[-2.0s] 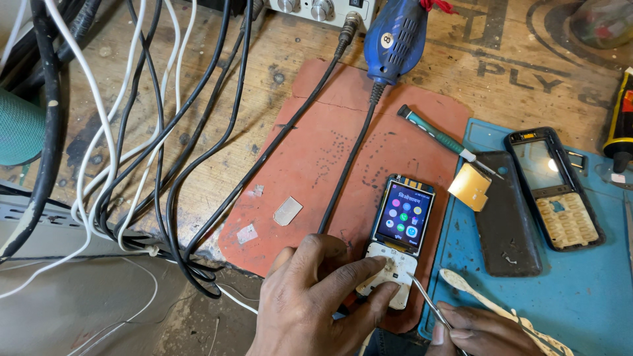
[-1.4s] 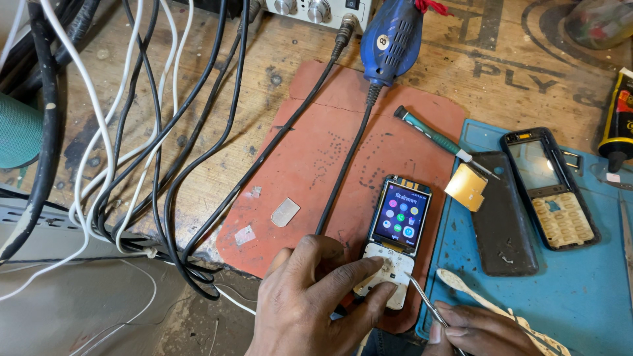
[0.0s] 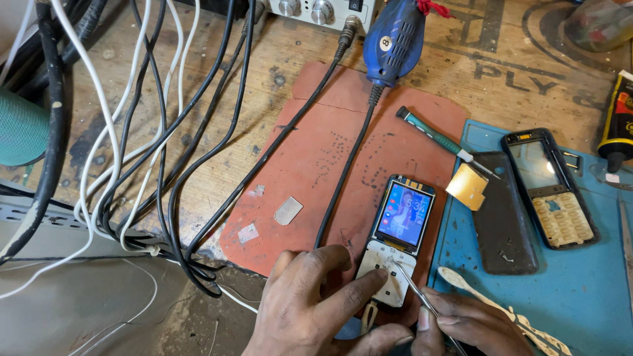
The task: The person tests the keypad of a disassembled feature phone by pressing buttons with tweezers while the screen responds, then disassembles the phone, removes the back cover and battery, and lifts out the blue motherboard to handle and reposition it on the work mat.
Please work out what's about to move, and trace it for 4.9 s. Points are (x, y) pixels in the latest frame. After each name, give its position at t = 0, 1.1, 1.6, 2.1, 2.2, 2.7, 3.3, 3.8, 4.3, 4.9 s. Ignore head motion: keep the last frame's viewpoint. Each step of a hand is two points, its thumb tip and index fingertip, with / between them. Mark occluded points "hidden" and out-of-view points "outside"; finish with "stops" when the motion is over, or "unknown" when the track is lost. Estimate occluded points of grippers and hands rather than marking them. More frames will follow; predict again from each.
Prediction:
left hand: (405, 339)/(380, 277) (383, 326)/(378, 273) (380, 322)/(380, 273) (379, 322)/(380, 273) (378, 321)/(379, 272) (379, 321)/(379, 272) (381, 321)/(379, 270) (401, 329)/(391, 257) (408, 322)/(391, 259) (403, 321)/(387, 257)
right hand: (445, 326)/(437, 297) (460, 344)/(454, 318) (444, 326)/(429, 297) (439, 339)/(436, 311) (439, 333)/(446, 311) (439, 336)/(440, 311) (451, 336)/(463, 324) (450, 336)/(454, 315) (451, 331)/(451, 311) (448, 340)/(452, 313)

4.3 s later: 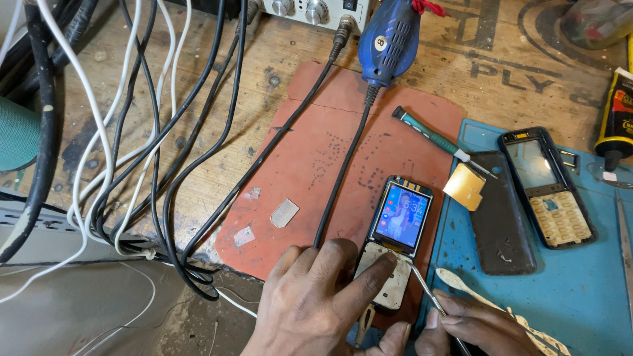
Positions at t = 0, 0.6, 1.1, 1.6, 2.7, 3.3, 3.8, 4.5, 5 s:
phone motherboard with screen and keypad: (394, 245) (396, 247) (403, 263) (418, 270) (337, 261) (342, 286) (314, 282) (368, 297) (376, 300)
curved metal tweezers: (436, 305) (437, 304) outside (631, 330) stops
white charging cable: (366, 320) (366, 320) hidden hidden outside (375, 350) outside hidden hidden
left hand: (406, 327)/(388, 263) (400, 326)/(383, 262) (429, 309)/(371, 227) (442, 306)/(387, 215) (363, 310)/(338, 241) (378, 343)/(342, 261) (351, 324)/(314, 256) outside/(326, 278) (433, 352)/(365, 351)
right hand: (450, 333)/(449, 312) (447, 341)/(451, 315) (593, 327)/(608, 320) (603, 328)/(606, 317) (627, 354)/outside outside/(398, 329) outside/(391, 326) outside/(400, 321) outside/(418, 314)

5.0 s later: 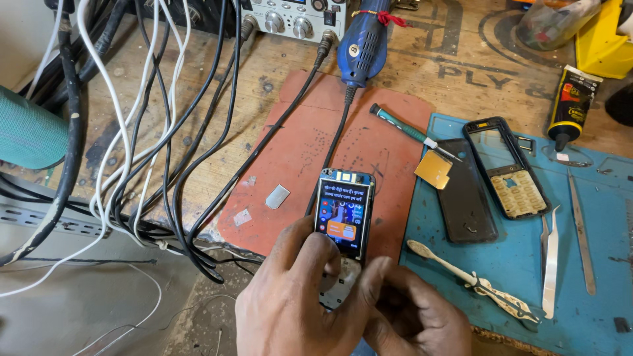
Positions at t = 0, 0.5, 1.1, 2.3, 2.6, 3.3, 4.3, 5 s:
phone motherboard with screen and keypad: (341, 240) (340, 260) (334, 243) (314, 223) (316, 224) (319, 223) (329, 232) (328, 243)
black inner phone frame: hidden (355, 248) (345, 233) (315, 222) (323, 219) (392, 173) (384, 154) (384, 154)
phone battery with QR label: hidden hidden (364, 288) (365, 227) (365, 227) (365, 227) (365, 227) (391, 196)
left hand: (381, 269)/(330, 273) (343, 276)/(341, 280) (328, 262)/(332, 266) (307, 250)/(334, 205) (328, 252)/(337, 209) (300, 234)/(316, 203) (305, 242)/(328, 217) (306, 250)/(321, 246)
right hand: (372, 304)/(379, 257) (338, 326)/(427, 245) (331, 332)/(424, 216) (343, 297)/(359, 248) (357, 290)/(362, 262) (397, 235)/(418, 213) (422, 235)/(429, 210) (386, 217)/(411, 189)

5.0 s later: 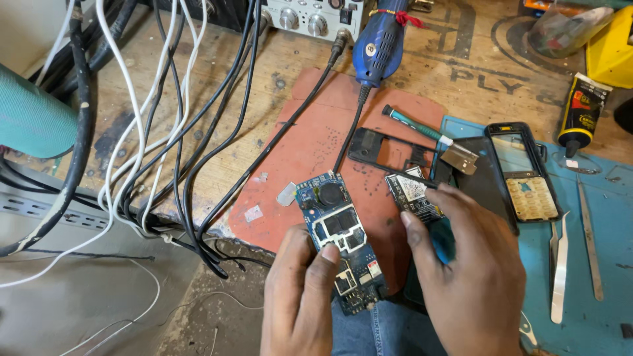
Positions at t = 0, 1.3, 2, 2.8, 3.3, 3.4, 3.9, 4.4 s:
phone motherboard with screen and keypad: (340, 241) (354, 244) (364, 246) stops
small silver shield plate: (287, 194) (287, 194) (287, 194) (288, 201) (281, 197) (280, 202) (397, 296) (375, 271)
white toothbrush with blue bristles: (485, 282) (449, 259) stops
black power cord of blue rotary tool: (341, 158) (301, 175) (314, 176) stops
left hand: (326, 247)/(339, 244) (260, 233)/(250, 208) (259, 203)/(274, 179) (268, 207)/(282, 187) (269, 209)/(267, 191) (265, 206)/(258, 192) (390, 297)/(367, 314) (371, 283)/(343, 262)
right hand: (406, 216)/(432, 190) (340, 231)/(340, 208) (426, 222)/(441, 205) (444, 243)/(456, 233) (440, 255)/(449, 243) (445, 258)/(452, 251) (415, 302)/(414, 279) (384, 277)/(383, 255)

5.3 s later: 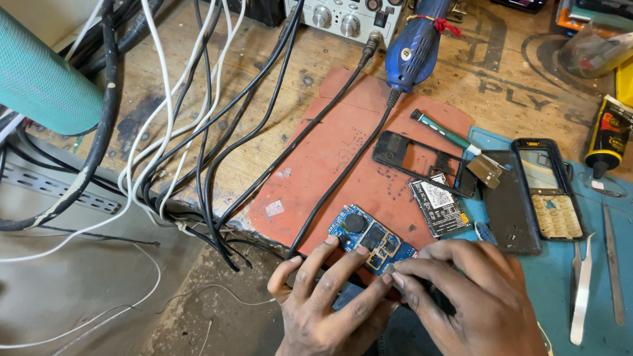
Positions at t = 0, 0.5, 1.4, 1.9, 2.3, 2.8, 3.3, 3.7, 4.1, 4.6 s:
small silver shield plate: (393, 278) (401, 282) (401, 277) (401, 271) (397, 266) (398, 262) (399, 263) (396, 260) (395, 256) (400, 259)
left hand: (392, 296)/(387, 277) (398, 291)/(397, 260) (392, 276)/(398, 261) (389, 269)/(396, 256) (388, 269)/(374, 250) (386, 264)/(384, 251) (383, 263)/(387, 254) (374, 261)/(383, 261) (371, 258)/(386, 253) (389, 261)/(386, 263)
right hand: (403, 287)/(405, 265) (406, 323)/(409, 281) (408, 309)/(417, 277) (409, 303)/(414, 271) (397, 296)/(416, 267) (405, 280)/(410, 255) (402, 298)/(405, 269) (410, 297)/(401, 283) (408, 287)/(404, 273) (407, 296)/(407, 280)

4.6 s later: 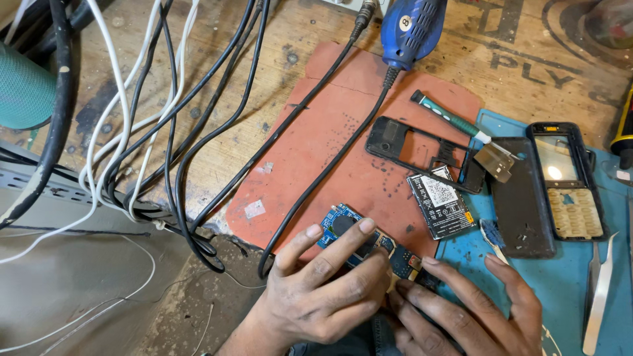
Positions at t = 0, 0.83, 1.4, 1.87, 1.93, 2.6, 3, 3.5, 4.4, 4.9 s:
phone motherboard with screen and keypad: (376, 252) (378, 261) (380, 274) (375, 277) (374, 279) (371, 258) (372, 252) stops
small silver shield plate: (393, 284) (400, 299) hidden hidden hidden hidden hidden hidden hidden hidden
left hand: (379, 288)/(375, 289) (387, 296)/(398, 280) (395, 314)/(408, 307) (392, 312)/(407, 305) (391, 313)/(407, 306) (377, 286)/(398, 281) (383, 283)/(400, 280) (380, 282)/(401, 275) (390, 282)/(400, 277) (392, 280)/(402, 277)
right hand: (400, 324)/(400, 306) (400, 328)/(415, 321) (514, 279)/(536, 244) (544, 144)/(596, 97) (537, 111)/(592, 69) outside/(535, 14) outside/(531, 14) outside/(528, 15) outside/(519, 15) (505, 0)/(518, 15)

